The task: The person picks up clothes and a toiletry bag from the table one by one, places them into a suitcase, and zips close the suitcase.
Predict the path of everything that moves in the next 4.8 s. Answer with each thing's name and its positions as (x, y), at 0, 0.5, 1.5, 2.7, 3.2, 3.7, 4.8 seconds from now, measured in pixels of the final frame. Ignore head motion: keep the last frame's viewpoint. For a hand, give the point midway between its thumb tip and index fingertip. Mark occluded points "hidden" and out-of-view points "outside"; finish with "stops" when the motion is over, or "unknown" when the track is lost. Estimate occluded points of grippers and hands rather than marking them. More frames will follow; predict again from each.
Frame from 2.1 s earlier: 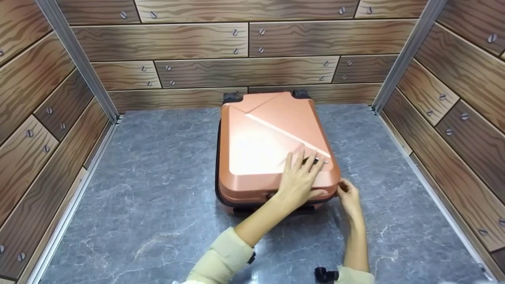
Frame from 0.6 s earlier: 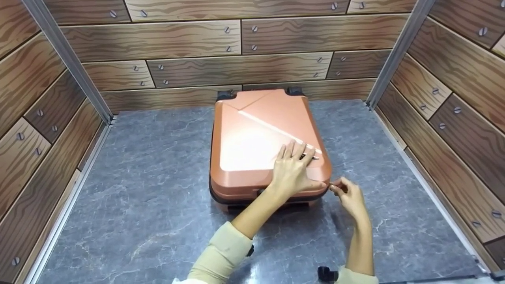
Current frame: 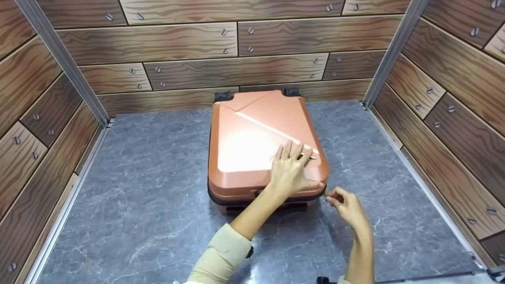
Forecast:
left hand: (322, 171) (322, 172) (320, 170) (324, 212) (327, 209) (328, 211) (324, 207)
right hand: (332, 200) (323, 207) (312, 157) (305, 160) (305, 160) (305, 159) (303, 163)

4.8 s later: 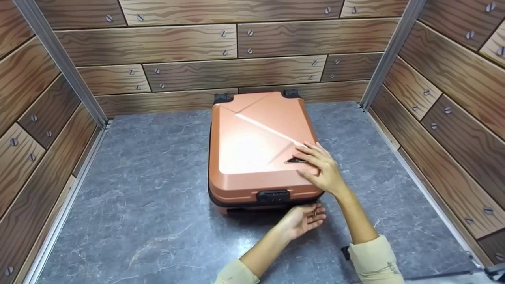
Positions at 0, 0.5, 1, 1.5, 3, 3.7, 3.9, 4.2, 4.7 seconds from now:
left hand: (324, 207) (323, 208) (322, 207) (317, 209) (282, 213) (276, 214) (276, 214) (265, 214) (238, 215)

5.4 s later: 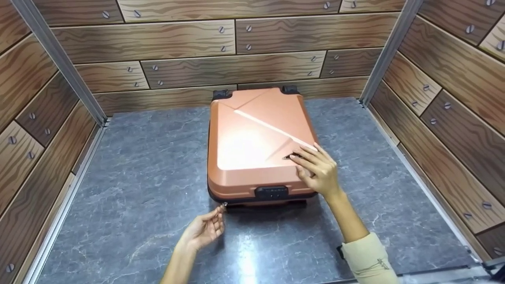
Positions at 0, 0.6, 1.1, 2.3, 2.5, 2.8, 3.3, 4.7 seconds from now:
left hand: (228, 211) (225, 211) (232, 212) (226, 211) (225, 209) (219, 206) (214, 195) (240, 160)

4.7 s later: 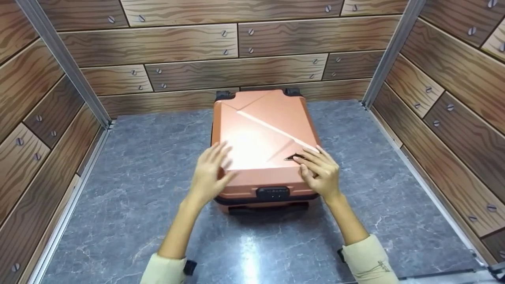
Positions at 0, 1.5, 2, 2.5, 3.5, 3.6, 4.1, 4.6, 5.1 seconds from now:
left hand: (242, 162) (288, 165) (244, 128) (245, 132) (261, 163) (264, 168) (245, 174) unknown
right hand: (305, 165) (333, 134) (277, 173) (289, 172) (309, 158) (312, 157) (316, 156) (317, 153) (314, 144)

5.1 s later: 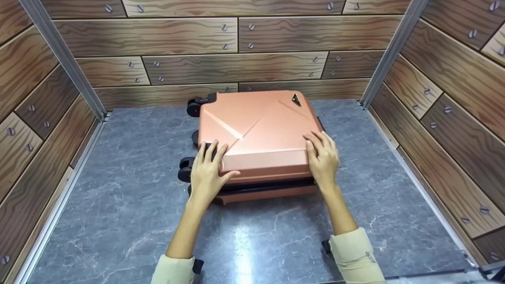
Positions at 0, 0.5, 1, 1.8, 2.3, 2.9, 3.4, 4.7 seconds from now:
left hand: (242, 163) (239, 158) (240, 159) (310, 195) (324, 190) (326, 188) (324, 188) (317, 191)
right hand: (312, 143) (306, 139) (302, 148) unknown

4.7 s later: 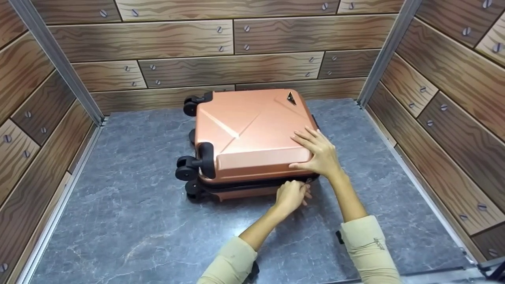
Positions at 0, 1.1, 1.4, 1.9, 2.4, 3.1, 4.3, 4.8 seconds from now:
left hand: (316, 191) (295, 195) (288, 195) (279, 196) (271, 197) (264, 198) (252, 199) (243, 200)

